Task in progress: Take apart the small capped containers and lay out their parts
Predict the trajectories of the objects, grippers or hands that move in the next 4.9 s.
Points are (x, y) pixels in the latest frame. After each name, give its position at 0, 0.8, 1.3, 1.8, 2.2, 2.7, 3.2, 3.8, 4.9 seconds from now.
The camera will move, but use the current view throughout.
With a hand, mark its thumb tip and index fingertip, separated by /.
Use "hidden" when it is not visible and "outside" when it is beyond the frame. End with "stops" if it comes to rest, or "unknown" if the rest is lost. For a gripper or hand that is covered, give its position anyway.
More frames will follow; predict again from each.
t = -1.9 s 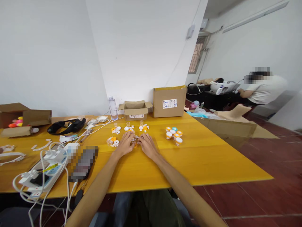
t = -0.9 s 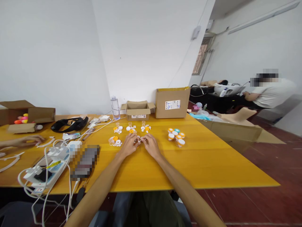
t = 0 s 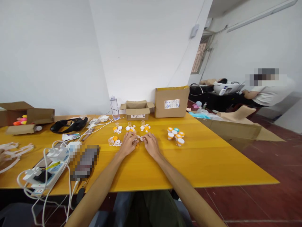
left hand: (136, 141)/(139, 140) (135, 140)/(138, 135) (135, 139)/(138, 133) (136, 140)/(141, 134) (131, 136)/(135, 134) (133, 140)/(137, 137) (134, 136)/(136, 135) (133, 132)/(134, 133) (137, 136)/(139, 135)
right hand: (144, 139)/(140, 140) (146, 139)/(142, 140) (143, 140)/(138, 138) (142, 139)/(138, 138) (141, 141)/(137, 137) (140, 141)/(138, 137) (134, 149)/(135, 133) (130, 146)/(129, 138) (143, 142)/(141, 142)

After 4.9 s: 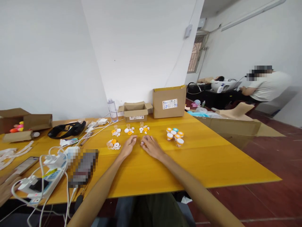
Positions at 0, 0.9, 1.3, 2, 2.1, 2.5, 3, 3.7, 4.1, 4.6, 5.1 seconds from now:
white round lid: (143, 143) hidden hidden (159, 127) stops
clear container cup: (179, 144) (179, 144) (179, 144) (179, 144) (179, 144) hidden hidden hidden hidden (139, 144) (141, 145)
orange cap ring: (180, 142) (180, 142) (180, 142) (180, 142) (180, 142) hidden hidden hidden hidden (138, 143) (140, 143)
white round lid: (180, 141) (180, 141) (180, 141) (180, 141) (180, 141) hidden hidden hidden hidden (138, 142) (139, 143)
left hand: (136, 138)/(138, 137) (138, 141)/(140, 140) (138, 141)/(139, 140) (137, 141)/(140, 139) (137, 141)/(140, 139) (138, 142)/(140, 140) (132, 141)/(133, 139) (126, 142)/(125, 140) (132, 141)/(133, 138) (141, 142)/(141, 142) (136, 141)/(133, 139)
right hand: (142, 144)/(140, 144) (152, 127)/(152, 127) (151, 126)/(151, 125) (156, 134)/(154, 128) (160, 134)/(157, 128) (169, 135)/(167, 130) (172, 140)/(172, 132) (175, 146)/(173, 137) (166, 151)/(161, 146) (140, 146)/(139, 140) (141, 146)/(141, 143)

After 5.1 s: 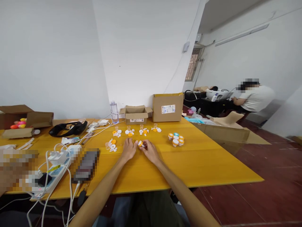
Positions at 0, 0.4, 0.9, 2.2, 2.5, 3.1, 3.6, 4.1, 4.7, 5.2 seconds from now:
orange cap ring: (141, 144) (141, 144) (141, 143) (138, 145) (138, 144) (137, 145) (137, 145) (137, 144) (128, 134) (128, 136)
white round lid: (140, 143) (140, 144) (140, 143) hidden hidden hidden hidden hidden hidden (128, 135)
left hand: (136, 142)/(133, 140) (134, 141)/(130, 138) (143, 144)/(144, 142) (139, 138)/(139, 145) (139, 138)/(138, 145) (139, 138)/(138, 145) (138, 138)/(137, 145) (138, 137)/(137, 144) (129, 132)/(129, 135) (130, 135)/(128, 135)
right hand: (141, 147)/(141, 144) (141, 148)/(141, 144) (141, 147)/(141, 146) (139, 145)/(139, 146) (138, 145)/(139, 146) (139, 146)/(140, 146) (138, 146)/(140, 146) (138, 146)/(140, 145) (135, 149)/(136, 148) (132, 141)/(132, 139)

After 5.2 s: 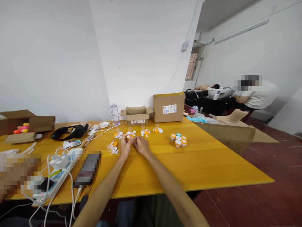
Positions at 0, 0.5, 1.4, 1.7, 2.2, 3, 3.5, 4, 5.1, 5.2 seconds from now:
orange cap ring: (129, 137) (133, 140) (139, 143) (139, 143) (139, 143) (133, 153) stops
white round lid: (129, 137) (133, 138) (138, 142) (137, 142) (136, 142) (132, 137) (137, 141) (139, 141) stops
left hand: (132, 137)/(130, 137) (137, 140)/(136, 139) (139, 141)/(138, 144) (140, 142)/(139, 145) (139, 142)/(139, 145) (134, 139)/(135, 138) (139, 142)/(139, 142) (140, 143)/(142, 142) stops
right hand: (133, 143)/(134, 141) (134, 147)/(134, 140) (137, 145)/(136, 140) (137, 143)/(136, 142) (137, 144)/(136, 142) (131, 152)/(133, 150) (139, 142)/(138, 144) (140, 141)/(139, 145) (141, 142)/(140, 148) (141, 142)/(140, 148)

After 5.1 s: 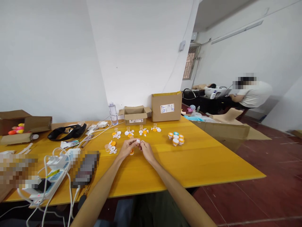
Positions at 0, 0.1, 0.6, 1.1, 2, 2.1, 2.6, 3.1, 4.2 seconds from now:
left hand: (138, 142)/(140, 140) (139, 142)/(141, 141) (138, 142)/(140, 142) (139, 142)/(139, 144) (129, 143)/(131, 144) (130, 142)/(131, 144) (131, 142)/(132, 145) (137, 142)/(138, 143) (134, 143)/(136, 143)

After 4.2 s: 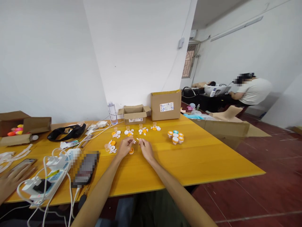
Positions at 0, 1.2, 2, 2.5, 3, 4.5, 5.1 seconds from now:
clear container cup: (131, 139) (131, 139) hidden hidden hidden (136, 148) (135, 148)
orange cap ring: (131, 151) (131, 150) (134, 146) (139, 143) (139, 143) hidden hidden
left hand: (133, 142)/(136, 142) (127, 139)/(129, 140) (131, 139)/(133, 142) (135, 145)/(136, 147) (135, 148)/(136, 150) (133, 149)/(135, 150) (133, 148)/(134, 150)
right hand: (139, 139)/(138, 146) (130, 154)/(129, 150) (133, 149)/(131, 148) (141, 145)/(139, 145) (141, 145)/(137, 144) (138, 148)/(135, 149) (138, 148)/(136, 150)

